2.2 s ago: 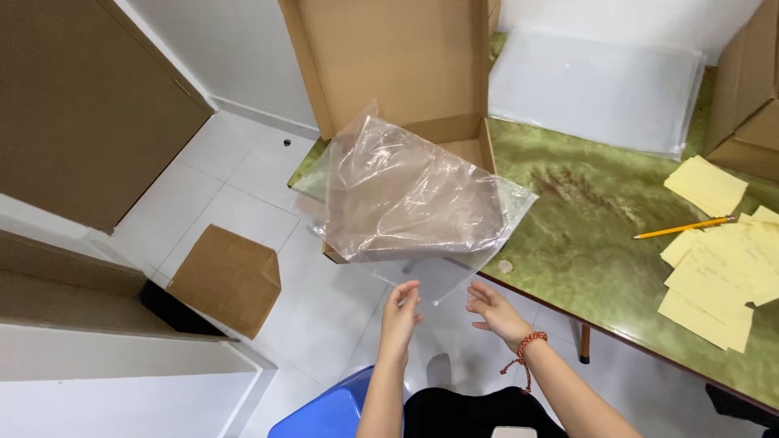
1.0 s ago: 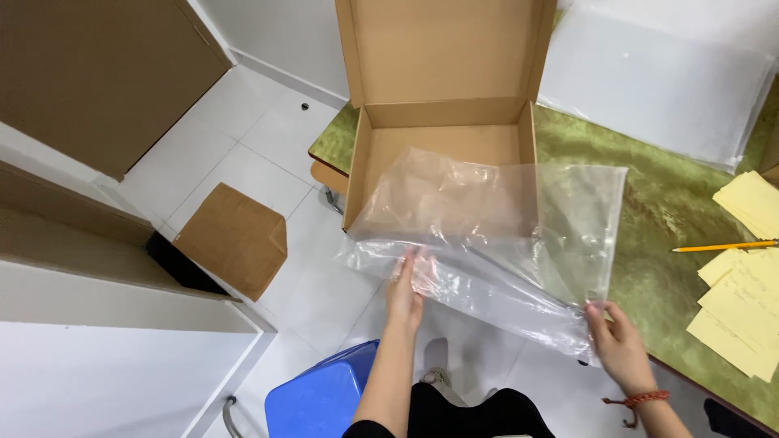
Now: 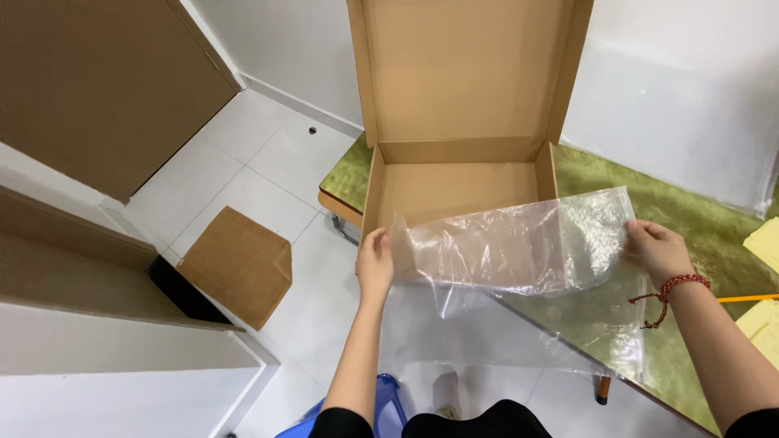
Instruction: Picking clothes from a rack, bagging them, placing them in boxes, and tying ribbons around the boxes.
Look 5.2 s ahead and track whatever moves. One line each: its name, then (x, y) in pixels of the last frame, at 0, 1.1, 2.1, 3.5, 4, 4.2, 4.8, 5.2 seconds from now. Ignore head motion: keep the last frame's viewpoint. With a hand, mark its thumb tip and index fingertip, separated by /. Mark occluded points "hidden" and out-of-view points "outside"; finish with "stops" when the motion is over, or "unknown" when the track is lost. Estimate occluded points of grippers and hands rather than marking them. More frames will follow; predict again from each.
clear plastic zip bag: (517, 277) (495, 235) (477, 266) (490, 308) (491, 299) (491, 300) (495, 300) (513, 317)
left hand: (382, 239)/(384, 231) (349, 159)/(361, 177) (350, 214)/(355, 212) (611, 416)/outside (595, 402)/(599, 416) (610, 408)/(614, 431) (618, 403)/(618, 426) (625, 410)/outside
right hand: (625, 222)/(622, 228) (643, 185)/(632, 195) (610, 229)/(600, 233) (614, 402)/outside (608, 375)/(631, 415) (608, 387)/(627, 430) (617, 381)/(629, 421) (630, 409)/(620, 390)

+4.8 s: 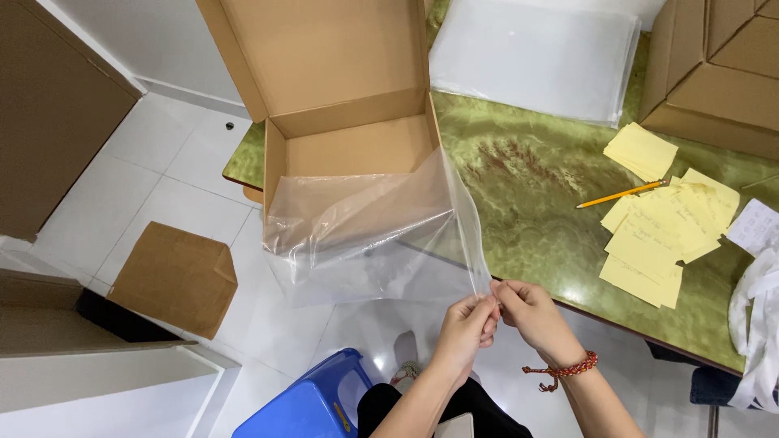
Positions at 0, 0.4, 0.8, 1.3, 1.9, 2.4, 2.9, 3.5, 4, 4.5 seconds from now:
clear plastic zip bag: (377, 237) (378, 242) (358, 250) (282, 282) (351, 242) (413, 264) (482, 251) (598, 233) (590, 69) (527, 65)
left hand: (493, 302)/(493, 320) (481, 300)/(478, 324) (459, 290)/(445, 274) (381, 264)/(385, 273) (257, 252)/(279, 258) (502, 343)/(496, 320) (356, 275)/(333, 269) (442, 222)/(443, 214) (456, 29)/(460, 3) (497, 79)/(490, 52)
right hand: (492, 284)/(503, 314) (486, 299)/(473, 284) (459, 277)/(452, 270) (405, 265)/(401, 255) (511, 191)/(513, 185) (507, 245)/(497, 250) (583, 263)/(568, 252) outside/(767, 234) (744, 66)/(751, 40) (622, 75)/(615, 82)

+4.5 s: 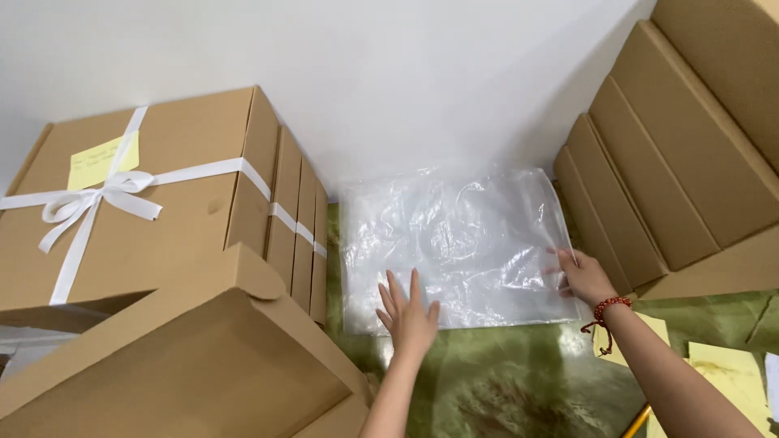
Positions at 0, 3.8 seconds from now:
clear plastic zip bag: (453, 249) (430, 369)
left hand: (437, 305)/(413, 272) outside
right hand: (560, 250)/(554, 250) outside

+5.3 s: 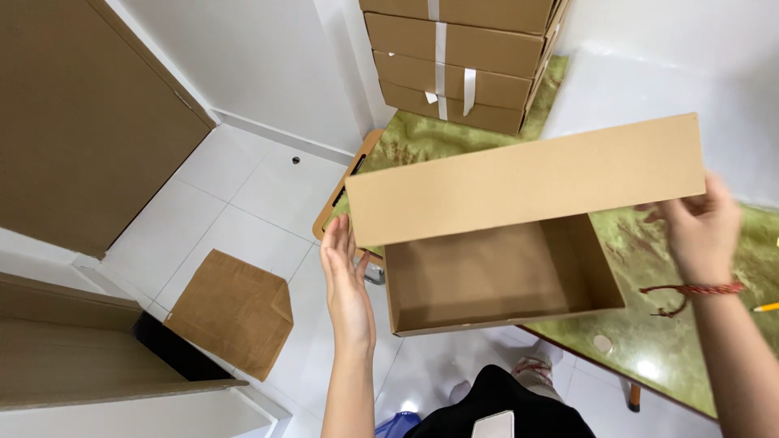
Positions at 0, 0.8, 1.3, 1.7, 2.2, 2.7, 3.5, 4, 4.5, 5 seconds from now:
plain cardboard mailer box: (505, 231) (507, 243) (498, 242) (563, 228) (582, 212) (576, 201) (578, 193) (576, 197) (551, 203) (618, 223)
left hand: (326, 252)/(333, 220) (388, 284)/(386, 272) (398, 300)/(388, 287) (365, 235)/(390, 209) (381, 194)/(393, 171) (377, 179)/(397, 198) (375, 171)/(393, 206) (388, 174)/(403, 163) (409, 211)/(384, 175) (502, 210)/(467, 181)
right hand: (658, 192)/(673, 171) (668, 278)/(657, 274) (633, 294)/(617, 283) (750, 244)/(734, 199) outside (778, 240)/(771, 178) outside/(778, 157) outside (717, 226)/(744, 188) outside

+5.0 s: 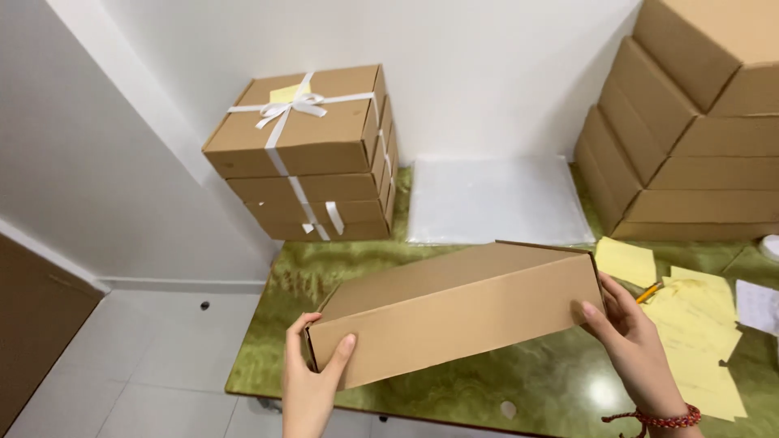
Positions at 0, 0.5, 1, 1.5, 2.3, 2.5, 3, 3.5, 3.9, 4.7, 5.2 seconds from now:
plain cardboard mailer box: (456, 310) (725, 114) outside outside outside outside outside outside outside hidden hidden
left hand: (351, 339)/(322, 318) (623, 188)/(570, 150) outside outside (761, 66)/(716, 3) (752, 68)/(683, 32) (750, 48)/(677, 39) (708, 126)/(652, 111) (533, 239)/(510, 234) (355, 239)/(360, 235) (314, 231)/(324, 225)
right hand: (588, 308)/(595, 273) outside outside outside outside outside outside (755, 144)/outside (659, 172)/(712, 135) (402, 170)/(394, 176) (365, 127)/(374, 160)

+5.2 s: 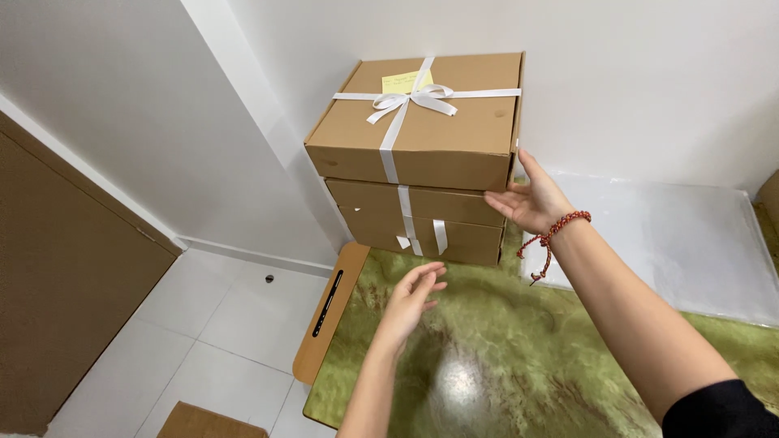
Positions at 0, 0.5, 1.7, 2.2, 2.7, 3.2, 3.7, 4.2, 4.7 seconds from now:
cardboard box with white ribbon bow: (420, 116) (413, 124) (443, 402) (488, 394) (491, 387) stops
yellow handwritten note: (407, 83) (407, 83) (407, 83) (407, 83) (440, 361) (430, 362) (531, 333) outside outside
left hand: (433, 273)/(443, 263) (380, 267)/(389, 252) (366, 377)/(341, 357) (424, 370)/(408, 365) (423, 374)/(414, 379) (412, 375)/(405, 380) (508, 346)/(504, 331) outside/(743, 437) (604, 365)/(610, 358)
right hand: (520, 144)/(510, 181) (479, 153)/(496, 160) (566, 376)/(544, 343) (604, 356)/(594, 341) (454, 354)/(459, 349) (457, 353)/(462, 352) (548, 345)/(544, 354) outside outside

